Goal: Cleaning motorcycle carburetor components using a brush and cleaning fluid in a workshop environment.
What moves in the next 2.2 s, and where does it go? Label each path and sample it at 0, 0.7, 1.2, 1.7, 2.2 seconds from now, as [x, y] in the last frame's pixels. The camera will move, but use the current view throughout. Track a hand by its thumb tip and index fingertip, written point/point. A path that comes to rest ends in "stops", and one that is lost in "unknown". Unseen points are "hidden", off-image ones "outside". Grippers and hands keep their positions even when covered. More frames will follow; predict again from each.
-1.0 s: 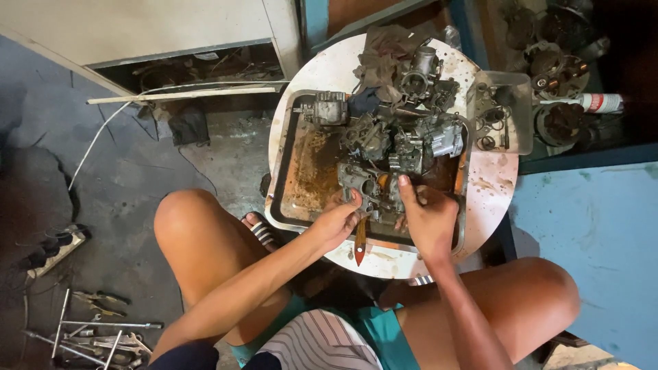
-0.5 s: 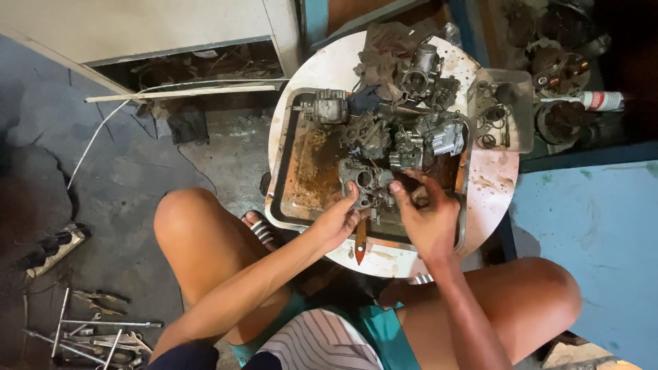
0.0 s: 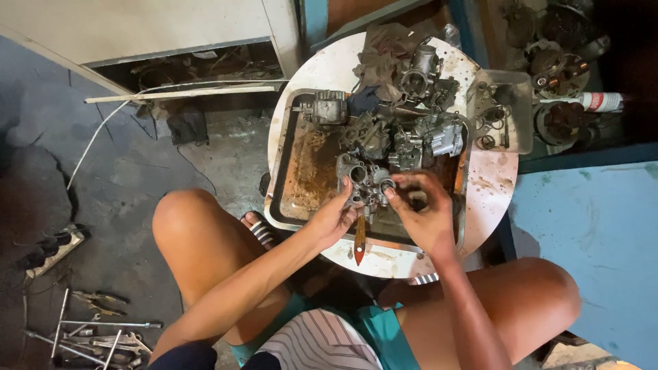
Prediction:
left hand: [347, 181]/[356, 193] [344, 174]/[355, 191] [345, 170]/[349, 191] [344, 168]/[341, 189] [350, 184]/[343, 181]
right hand: [387, 189]/[396, 179] [370, 221]/[383, 171] [377, 192]/[376, 168] [378, 195]/[386, 170] [379, 191]/[384, 166]

